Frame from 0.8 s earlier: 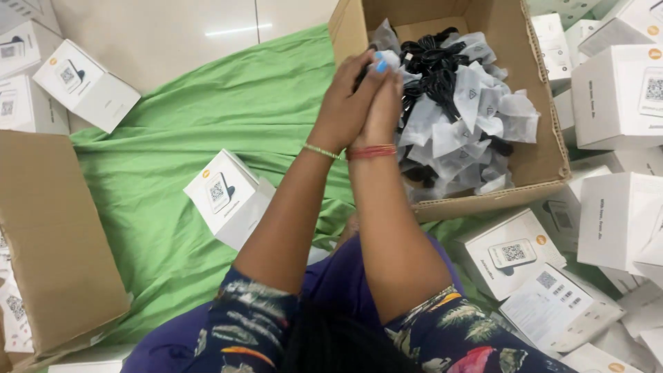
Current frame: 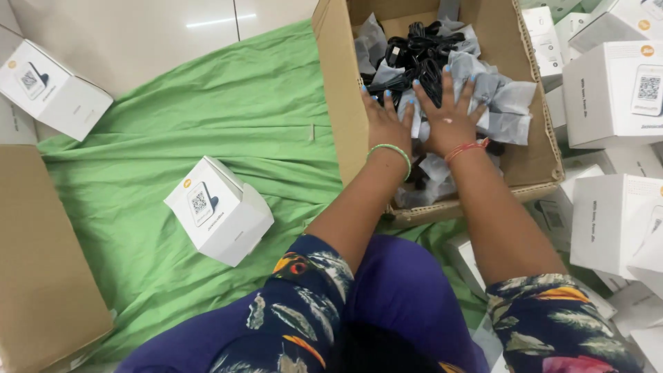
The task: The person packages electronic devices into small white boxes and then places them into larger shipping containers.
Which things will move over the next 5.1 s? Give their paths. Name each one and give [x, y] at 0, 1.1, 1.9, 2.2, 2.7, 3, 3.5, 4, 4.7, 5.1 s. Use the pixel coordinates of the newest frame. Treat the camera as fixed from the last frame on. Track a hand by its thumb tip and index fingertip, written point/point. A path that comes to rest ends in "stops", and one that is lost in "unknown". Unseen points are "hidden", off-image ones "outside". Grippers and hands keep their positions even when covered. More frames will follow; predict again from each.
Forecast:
small white JioVoiceBox box: [219, 210] [193, 243] [216, 227] [198, 223] [193, 230] [197, 226] [203, 228] [206, 228] [208, 230] [215, 226]
left hand: [406, 133]/[410, 104] [236, 216]/[210, 188] [261, 244]/[215, 218] [229, 224]/[202, 209] [194, 221]/[211, 213] [201, 216]/[215, 217] [211, 222]/[212, 214] [216, 228]/[215, 218] [228, 235]/[202, 204] [233, 239]/[212, 199]
right hand: [418, 147]/[418, 86] [359, 99]/[353, 74] [299, 242]/[258, 199] [266, 225]/[239, 186] [248, 197]/[248, 180] [261, 207]/[256, 186] [269, 204]/[249, 174] [273, 207]/[250, 180] [281, 210]/[257, 183] [282, 204]/[258, 181]

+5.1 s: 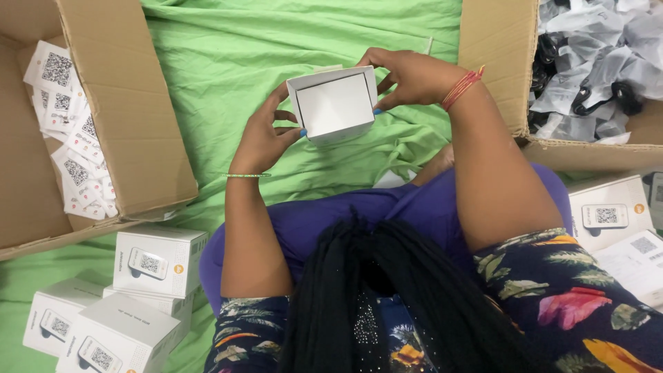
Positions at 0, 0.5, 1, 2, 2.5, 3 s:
small white JioVoiceBox box: [333, 105] [339, 113] [325, 117] outside outside hidden
left hand: [302, 135]/[292, 83] [312, 147]/[301, 88] [319, 129]/[296, 95] outside outside outside
right hand: [377, 110]/[358, 75] [374, 127]/[352, 78] [341, 122]/[333, 69] [515, 6]/outside outside unknown

